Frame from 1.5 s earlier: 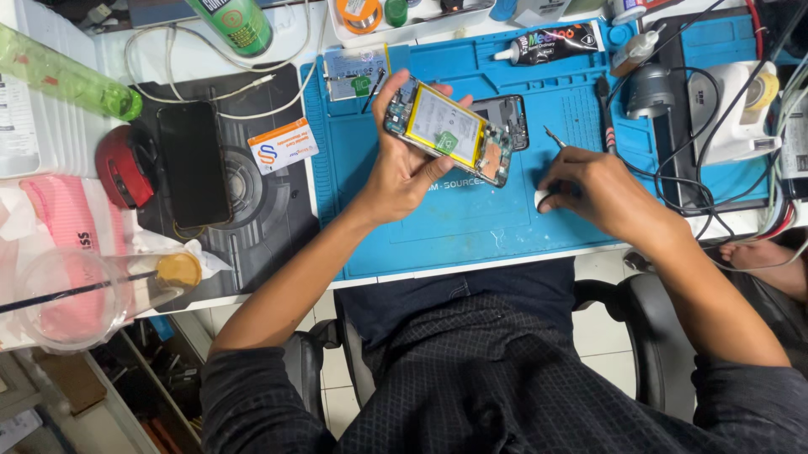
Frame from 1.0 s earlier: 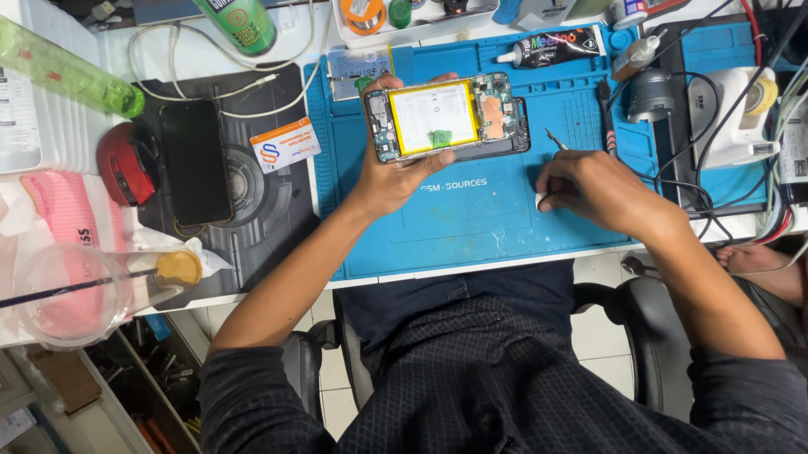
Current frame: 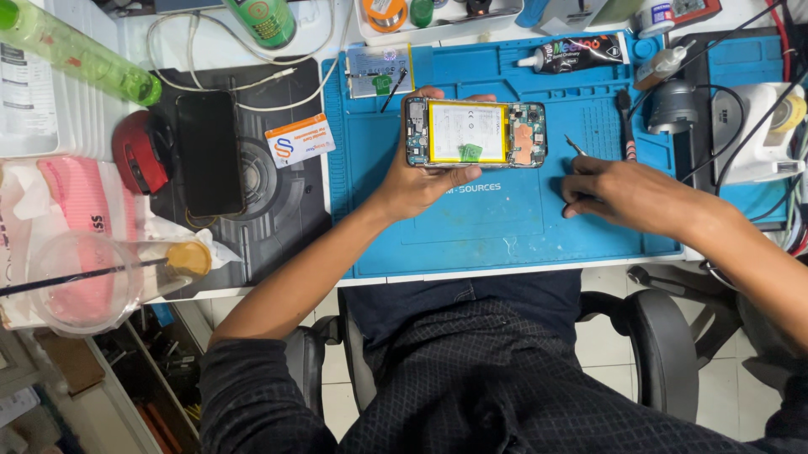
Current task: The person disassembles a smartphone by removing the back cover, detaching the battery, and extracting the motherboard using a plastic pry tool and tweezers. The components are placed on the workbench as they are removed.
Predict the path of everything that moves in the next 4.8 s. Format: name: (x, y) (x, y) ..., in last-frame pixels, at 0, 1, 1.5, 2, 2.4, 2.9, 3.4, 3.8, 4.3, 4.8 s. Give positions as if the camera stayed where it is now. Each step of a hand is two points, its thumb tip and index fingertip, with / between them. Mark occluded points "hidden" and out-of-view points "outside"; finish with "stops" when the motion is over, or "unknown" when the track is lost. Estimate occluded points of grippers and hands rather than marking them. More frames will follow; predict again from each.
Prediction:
small gray pry pick: hidden hidden hidden hidden hidden (487, 139) (495, 150) (490, 153) (484, 156) (477, 160)
left hand: (478, 174)/(450, 96) (484, 168)/(451, 95) (485, 162)/(445, 90) (486, 162)/(445, 90) (486, 165)/(445, 91) (479, 157)/(439, 91) (478, 157)/(439, 90) (486, 158)/(446, 92) (491, 169)/(452, 100) (490, 166)/(448, 101)
right hand: (569, 220)/(571, 201) (570, 195)/(569, 183) (516, 140)/(510, 135) (513, 152)/(508, 143) (514, 157)/(501, 142) (506, 163)/(492, 140) (500, 164)/(494, 156) (515, 138)/(519, 128) (487, 167)/(478, 151) (488, 170)/(483, 155)

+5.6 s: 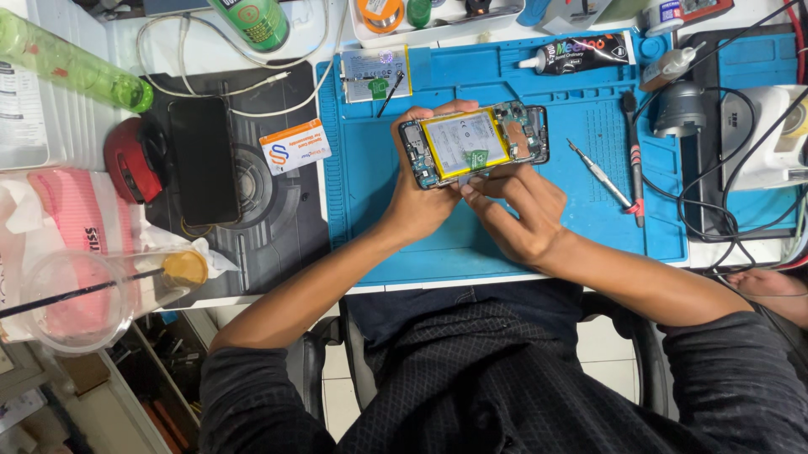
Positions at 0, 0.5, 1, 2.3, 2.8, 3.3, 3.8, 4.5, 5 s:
small gray pry pick: (465, 184) hidden hidden hidden hidden (472, 179) hidden hidden (488, 164)
left hand: (481, 176)/(435, 118) (482, 179)/(440, 118) (468, 174)/(440, 110) (472, 187)/(445, 118) (463, 178)/(430, 110) (469, 182)/(435, 115) (472, 187)/(446, 116) (469, 177)/(438, 105) (452, 167)/(428, 95)
right hand: (453, 185)/(457, 180) (452, 172)/(461, 157) (481, 160)/(488, 152) (481, 187)/(473, 168) (485, 187)/(467, 163) (475, 194)/(475, 182) (515, 154)/(510, 145) (521, 177)/(501, 154) (492, 172)/(485, 156)

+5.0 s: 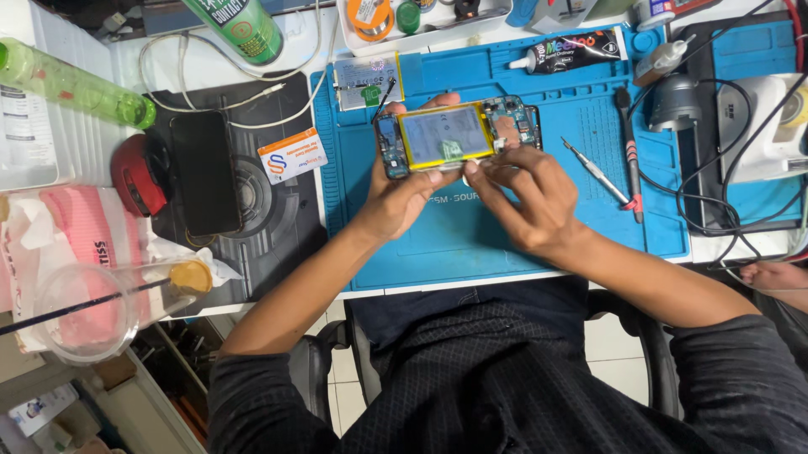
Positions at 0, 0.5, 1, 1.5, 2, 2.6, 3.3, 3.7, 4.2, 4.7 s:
opened smartphone chassis: (452, 137) (459, 152) (467, 176) (458, 178) (453, 173) (448, 165) (450, 173) (454, 175) stops
yellow-edged phone battery: (446, 135) (450, 152) (461, 176) (452, 175) (449, 171) (443, 166) (445, 173) (448, 176) stops
small gray pry pick: (472, 170) (477, 160) (482, 151) (487, 140) (480, 133) (472, 124) (471, 132) (454, 135) stops
left hand: (438, 174)/(411, 104) (438, 197)/(425, 120) (433, 215)/(451, 130) (426, 200)/(447, 124) (442, 185)/(452, 132) (435, 166)/(443, 113) (439, 159)/(447, 140) (444, 161)/(446, 146) stops
right hand: (477, 178)/(468, 163) (541, 127)/(565, 103) (511, 170)/(505, 144) (511, 174)/(489, 154) (494, 159)/(495, 140) (469, 160)/(476, 133) (474, 150)/(483, 148) (459, 166)/(454, 152) (465, 156)/(457, 135) (461, 149)/(460, 140)

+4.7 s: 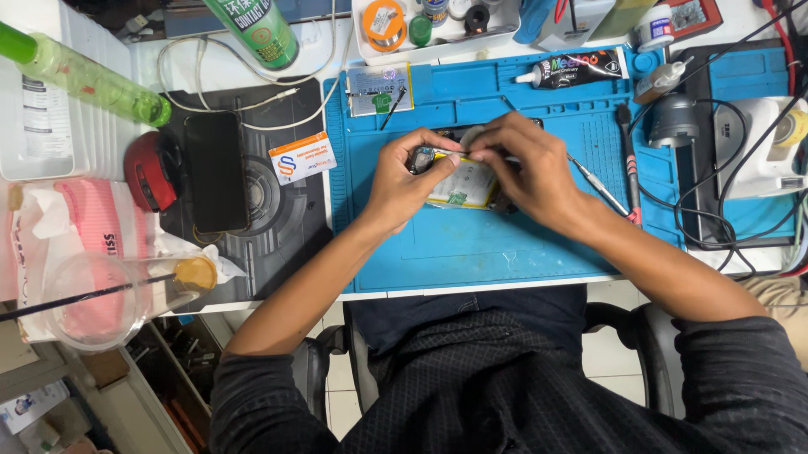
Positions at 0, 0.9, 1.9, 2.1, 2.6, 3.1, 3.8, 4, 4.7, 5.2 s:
small gray pry pick: (472, 136) (496, 131) hidden hidden hidden hidden hidden hidden hidden hidden
right hand: (473, 150)/(472, 141) (507, 154)/(499, 132) (501, 185)/(487, 165) (500, 184)/(485, 167) (505, 178)/(477, 162) (492, 171)/(481, 159) (492, 166)/(487, 158) (499, 173)/(504, 164) (494, 167)/(493, 155) (491, 171)/(495, 162)

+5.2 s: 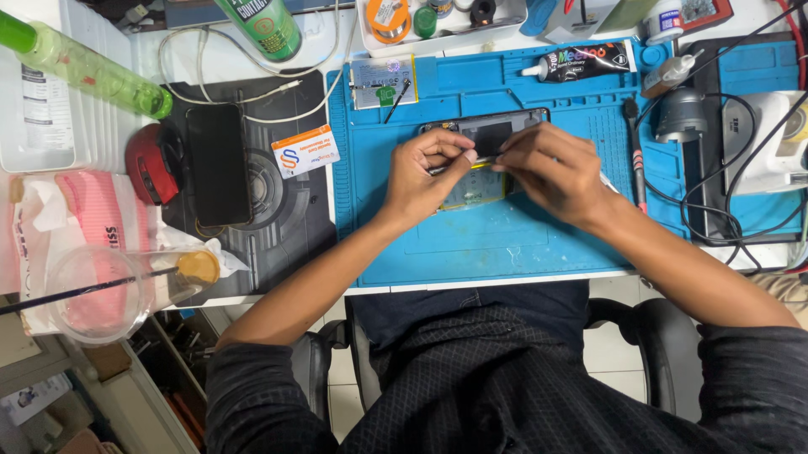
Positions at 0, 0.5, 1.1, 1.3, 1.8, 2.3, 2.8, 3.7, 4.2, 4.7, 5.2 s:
opened smartphone chassis: (477, 183) (475, 181) (475, 181) (477, 184) (481, 180) (482, 182) (482, 183) (485, 179) (493, 179) (476, 179) (471, 141)
yellow-edged phone battery: (473, 185) (469, 185) (470, 186) (471, 187) (473, 182) (469, 186) (474, 184) (478, 181) (483, 180) (467, 179) (464, 131)
left hand: (472, 157)/(472, 147) (470, 156)/(471, 147) (467, 155)/(470, 147) (465, 154)/(470, 144) (453, 161)/(460, 152) (454, 156)/(462, 153) (453, 155)/(460, 142) (455, 163)/(461, 154) (460, 162)/(470, 145) (449, 140)/(459, 132) (435, 148)/(457, 105)
right hand: (497, 165)/(501, 156) (484, 180)/(475, 172) (474, 171)/(471, 161) (475, 159)/(470, 150) (477, 164)/(478, 153) (462, 175)/(449, 165) (455, 151)/(459, 146) (518, 111)/(522, 111) (577, 114)/(584, 87) (518, 168)/(507, 144) (515, 163)/(502, 143)

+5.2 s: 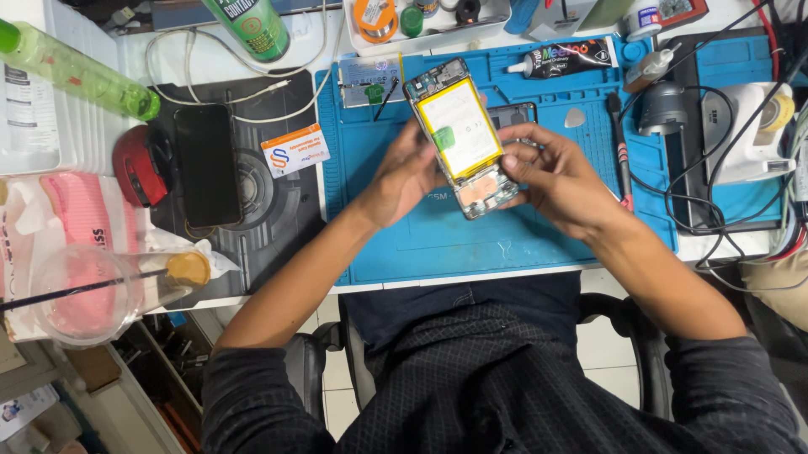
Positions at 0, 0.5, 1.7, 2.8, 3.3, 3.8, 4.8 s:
opened smartphone chassis: (465, 139) (454, 147) (461, 167) (463, 170) (463, 170) (449, 141) (425, 144)
yellow-edged phone battery: (458, 129) (454, 137) (462, 146) (461, 154) (480, 164) (505, 109) (479, 135)
left hand: (430, 146)/(450, 104) (449, 158)/(450, 107) (469, 196)/(434, 98) (471, 191)/(434, 108) (472, 189)/(440, 102) (431, 163)/(435, 103) (442, 136)/(437, 119)
right hand: (508, 161)/(495, 140) (499, 138)/(500, 127) (456, 178)/(463, 174) (462, 182)/(464, 183) (477, 170)/(487, 178) (531, 85)/(541, 108) (472, 120)/(462, 109)

